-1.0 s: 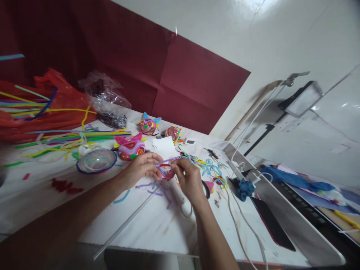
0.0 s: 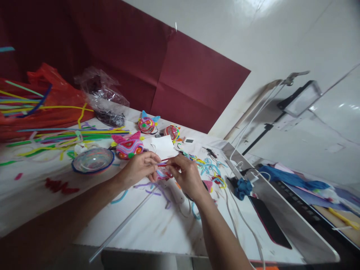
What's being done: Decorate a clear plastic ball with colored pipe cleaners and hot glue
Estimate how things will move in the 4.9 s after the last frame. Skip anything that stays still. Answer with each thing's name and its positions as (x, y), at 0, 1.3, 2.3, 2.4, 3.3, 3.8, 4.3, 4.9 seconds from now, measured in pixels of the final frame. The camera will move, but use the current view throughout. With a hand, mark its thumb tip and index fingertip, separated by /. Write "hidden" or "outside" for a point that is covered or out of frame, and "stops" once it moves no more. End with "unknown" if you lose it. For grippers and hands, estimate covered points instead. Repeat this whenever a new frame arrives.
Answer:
clear ball decorated with pink and purple pipe cleaners: (163, 170) (162, 175) (158, 168) (158, 166) (160, 167) (162, 165) (162, 163) (163, 163)
red pipe cleaner triangle: (163, 165) (163, 169) (162, 163) (162, 162) (163, 159) (164, 156) stops

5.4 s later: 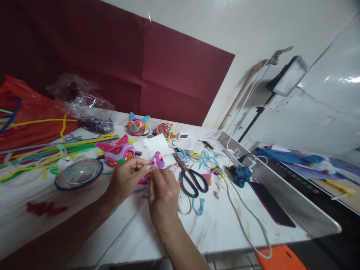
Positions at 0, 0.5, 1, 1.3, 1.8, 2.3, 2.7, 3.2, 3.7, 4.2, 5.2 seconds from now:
red pipe cleaner triangle: (154, 161) (154, 163) (155, 163) (154, 163) (154, 163) (154, 165) (154, 167) (152, 167) (150, 165) (145, 163) hidden
left hand: (150, 167)/(148, 168) (151, 167)/(149, 168) (151, 168)/(149, 168) (151, 168)/(149, 168) (152, 168)/(149, 167) (154, 168)/(150, 167) (154, 167)/(151, 168) (154, 167)/(149, 163) (155, 169)/(149, 161) (151, 165)/(146, 160) (150, 162)/(145, 157)
right hand: (154, 174)/(148, 170) (156, 175)/(149, 170) (156, 175)/(151, 168) (156, 176)/(148, 169) (156, 178)/(149, 170) (158, 177)/(150, 172) (159, 176)/(153, 174) (156, 173)/(153, 174) (153, 170)/(155, 170) (154, 176)/(152, 177) (151, 170)/(161, 159)

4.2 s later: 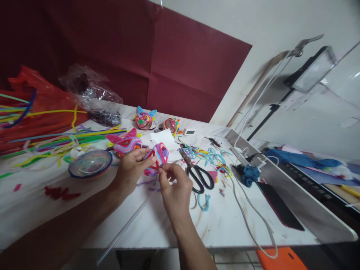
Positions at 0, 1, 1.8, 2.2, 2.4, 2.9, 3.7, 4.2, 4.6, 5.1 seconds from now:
clear ball decorated with pink and purple pipe cleaners: (157, 159) (157, 158) (158, 157) (158, 159) (159, 161) (160, 167) (160, 170) (159, 168) stops
red pipe cleaner triangle: (154, 156) hidden hidden hidden hidden hidden (159, 173) stops
left hand: (159, 158)/(154, 154) (159, 155)/(154, 150) (158, 155)/(151, 143) (158, 156)/(151, 141) (160, 159)/(157, 146) (163, 168)/(159, 155) (164, 171)/(161, 162) (162, 169)/(158, 161) (162, 171)/(160, 164) (160, 171)/(161, 166)
right hand: (162, 169)/(160, 170) (160, 163)/(169, 153) (155, 162)/(166, 153) (158, 162)/(165, 152) (160, 162)/(165, 154) (162, 169)/(164, 160) (163, 170)/(164, 163) (168, 174)/(167, 173) (167, 173)/(166, 175) (166, 173)/(165, 177)

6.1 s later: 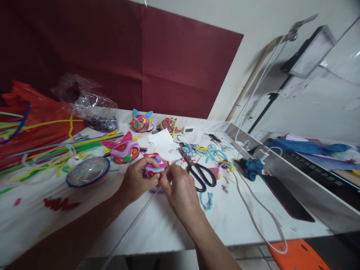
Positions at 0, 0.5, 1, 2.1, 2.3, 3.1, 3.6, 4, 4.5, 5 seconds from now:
red pipe cleaner triangle: (154, 174) (157, 174) (156, 175) (155, 174) (155, 174) (159, 172) (161, 172) (159, 172) stops
left hand: (158, 174)/(158, 169) (159, 175)/(158, 169) (160, 176)/(159, 169) (157, 172)/(156, 168) (157, 172)/(156, 169) (156, 169)/(154, 167) stops
right hand: (165, 175)/(163, 179) (168, 174)/(166, 179) (166, 176)/(165, 180) (164, 175)/(163, 181) (164, 174)/(163, 181) (161, 170)/(161, 176) (163, 172)/(161, 177) (163, 172)/(158, 178) (166, 176)/(160, 171) (164, 174)/(157, 173)

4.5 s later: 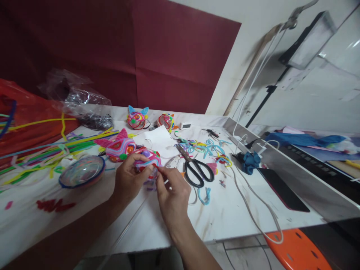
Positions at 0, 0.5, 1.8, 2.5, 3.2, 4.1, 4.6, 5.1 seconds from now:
clear ball decorated with pink and purple pipe cleaners: (147, 163) (147, 163) (149, 163) (151, 168) (152, 170) stops
left hand: (151, 164)/(147, 162) (152, 165)/(147, 163) (154, 166)/(149, 164) (156, 168)/(149, 163) (158, 169)/(151, 163) (159, 170)/(153, 164) (161, 175)/(156, 161) (156, 171)/(155, 161)
right hand: (161, 173)/(156, 169) (160, 172)/(152, 171) (159, 173)/(153, 172) (159, 175)/(155, 171) (158, 175)/(156, 171) (156, 177)/(161, 171) stops

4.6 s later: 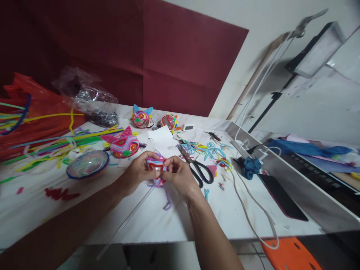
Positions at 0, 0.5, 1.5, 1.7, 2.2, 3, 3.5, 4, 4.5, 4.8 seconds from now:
clear ball decorated with pink and purple pipe cleaners: (156, 168) (155, 169) (154, 165) (154, 164) (153, 164) (154, 164) (152, 160) (153, 169) (152, 173) (147, 175)
red pipe cleaner triangle: (157, 168) (156, 169) (154, 165) (153, 163) (150, 161) (151, 161) (150, 158) (154, 158) (160, 157) (156, 161)
left hand: (162, 173)/(157, 159) (158, 168)/(157, 159) (158, 175)/(157, 154) (157, 174)/(155, 152) (153, 172)/(156, 148) (155, 170)/(154, 150) (154, 167)/(151, 146) (151, 163)/(154, 151) (151, 158)/(152, 154) (149, 161)/(149, 157)
right hand: (161, 174)/(165, 167) (156, 173)/(164, 167) (156, 165)/(161, 165) (156, 163)/(160, 163) (159, 162)/(160, 153) (158, 159)/(159, 151) (159, 157)/(161, 156) (157, 158)/(161, 162) (164, 157)/(168, 160) (160, 161)/(163, 165)

